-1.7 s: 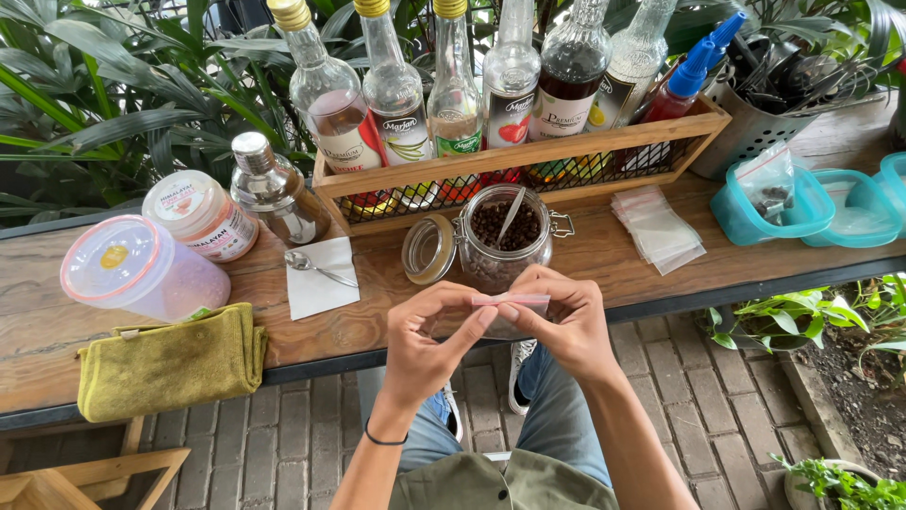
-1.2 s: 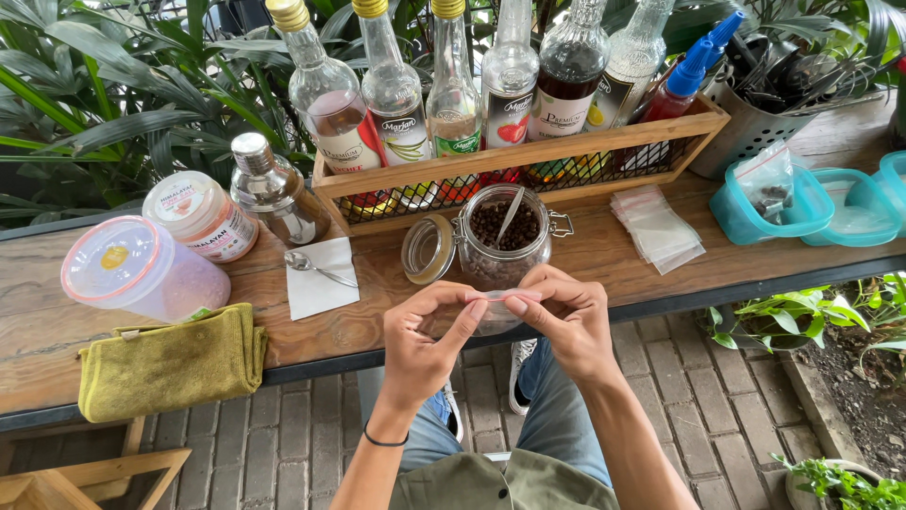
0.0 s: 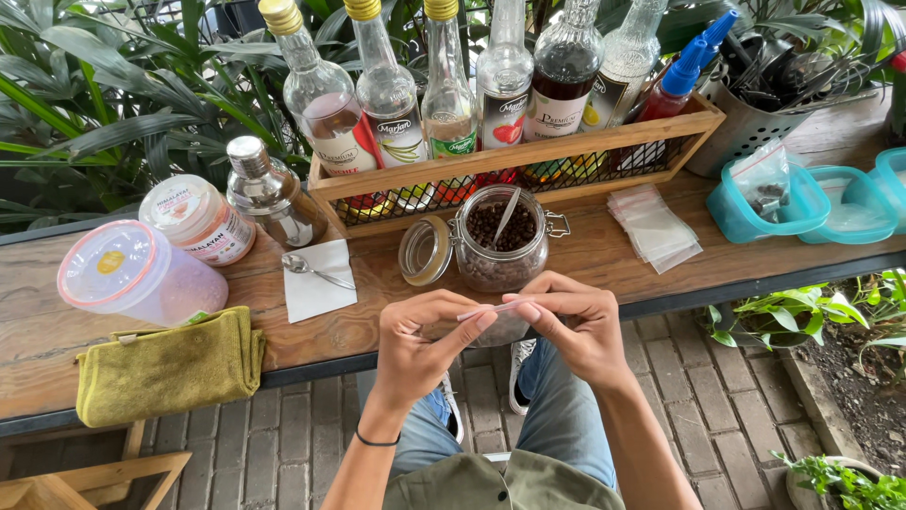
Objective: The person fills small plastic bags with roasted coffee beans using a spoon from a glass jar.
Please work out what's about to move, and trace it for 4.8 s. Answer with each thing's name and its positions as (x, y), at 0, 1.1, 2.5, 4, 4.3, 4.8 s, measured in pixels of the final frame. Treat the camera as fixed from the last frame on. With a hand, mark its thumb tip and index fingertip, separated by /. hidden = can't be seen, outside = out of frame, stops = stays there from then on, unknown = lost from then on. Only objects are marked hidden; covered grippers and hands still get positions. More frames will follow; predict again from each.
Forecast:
small zip bag with coffee beans: (498, 324) (550, 328) (774, 177) (766, 180) stops
left hand: (494, 318)/(490, 322) (576, 324)/(573, 320) (514, 418)/(520, 403) (498, 420)/(503, 408) stops
right hand: (516, 306)/(502, 301) (563, 328)/(559, 318) (800, 170)/(797, 179) (647, 230)/(643, 215) (656, 218)/(648, 207) (664, 232)/(660, 226)

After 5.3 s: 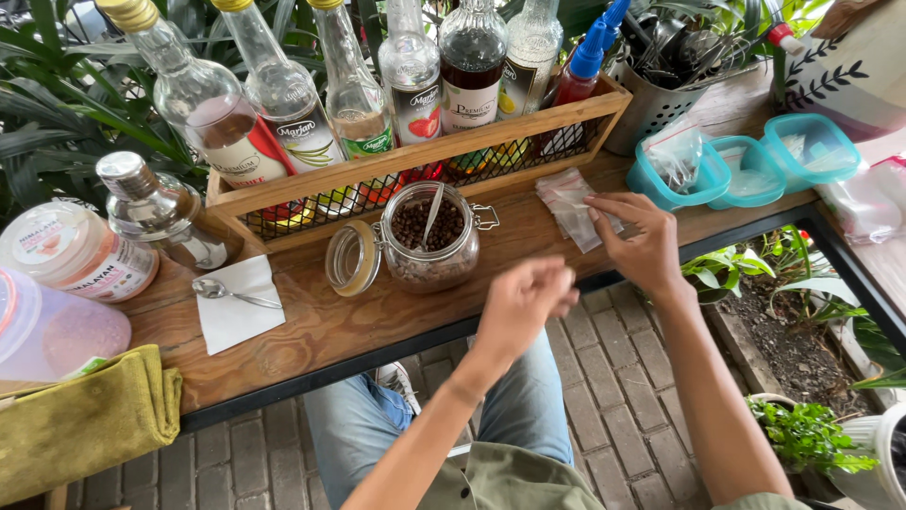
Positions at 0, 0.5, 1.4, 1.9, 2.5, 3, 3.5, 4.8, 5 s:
small clear zip bag: (583, 217) (584, 217) (603, 212) (544, 306) (424, 357) (402, 357) (404, 353) stops
left hand: (571, 276)/(564, 264) (575, 201)/(582, 208) (571, 200)/(550, 214) (516, 306)/(523, 297) (430, 389)/(430, 386) (421, 380)/(424, 373) (417, 363)/(411, 380) (442, 362)/(410, 314) (442, 369)/(402, 314)
right hand: (586, 211)/(583, 206) (593, 203)/(587, 196) (634, 211)/(631, 200) (576, 294)/(565, 285) (433, 406)/(426, 385) (427, 372)/(421, 375) (428, 377)/(415, 344) (427, 339)/(436, 340) (425, 338)/(435, 341)

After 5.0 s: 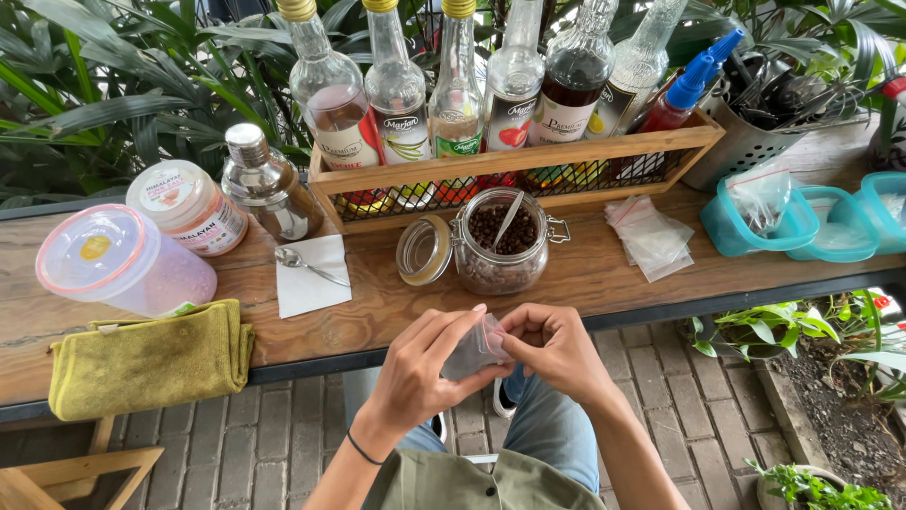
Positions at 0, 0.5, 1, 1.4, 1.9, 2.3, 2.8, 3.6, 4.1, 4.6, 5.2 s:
small clear zip bag: (476, 348) (456, 362) (460, 390) (444, 386) (447, 389) (445, 389) (443, 359) (488, 229) (504, 224) (496, 234) (429, 287)
small metal spoon: (507, 221) (507, 221) (499, 227) (514, 209) (520, 232) (511, 238) (529, 211) (550, 185) (533, 197) (536, 206) (518, 216)
left hand: (509, 368)/(481, 309) (484, 372)/(459, 330) (490, 403)/(465, 357) (471, 396)/(446, 355) (474, 398)/(449, 353) (472, 400)/(447, 353) (474, 370)/(444, 320) (518, 248)/(490, 189) (536, 237)/(515, 178) (529, 254)/(509, 192) (468, 304)/(434, 246)
right hand: (489, 338)/(497, 343) (542, 235)/(542, 235) (488, 211)/(508, 214) (522, 196)/(523, 194) (520, 222)/(519, 221) (507, 222)/(507, 232) (546, 182)/(546, 207) (575, 154)/(572, 159) (535, 181)/(536, 182) (553, 189)/(554, 183) (523, 199)/(523, 192)

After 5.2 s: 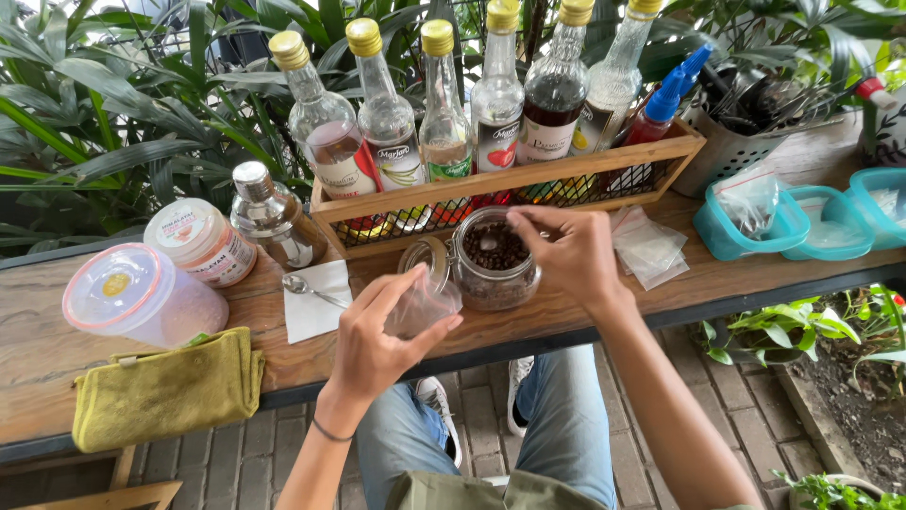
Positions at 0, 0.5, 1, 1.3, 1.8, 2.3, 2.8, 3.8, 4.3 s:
small clear zip bag: (423, 306) (421, 347) (420, 340) (426, 309) (463, 258) (493, 241) (493, 248) (422, 295) (420, 317)
small metal spoon: (507, 234) (509, 249) (506, 242) (521, 226) (534, 209) (528, 213) (514, 224) (523, 224) (505, 247)
left hand: (462, 320)/(426, 267) (452, 361)/(420, 312) (451, 351)/(419, 305) (463, 323)/(428, 272) (493, 278)/(463, 224) (523, 258)/(498, 200) (519, 263)/(502, 206) (456, 307)/(424, 262) (452, 324)/(422, 282)
right hand: (510, 217)/(509, 211) (499, 244)/(497, 236) (518, 217)/(516, 235) (543, 200)/(545, 203) (561, 178)/(562, 184) (540, 193)/(543, 195) (515, 217)/(514, 212) (536, 199)/(536, 195) (511, 227)/(507, 221)

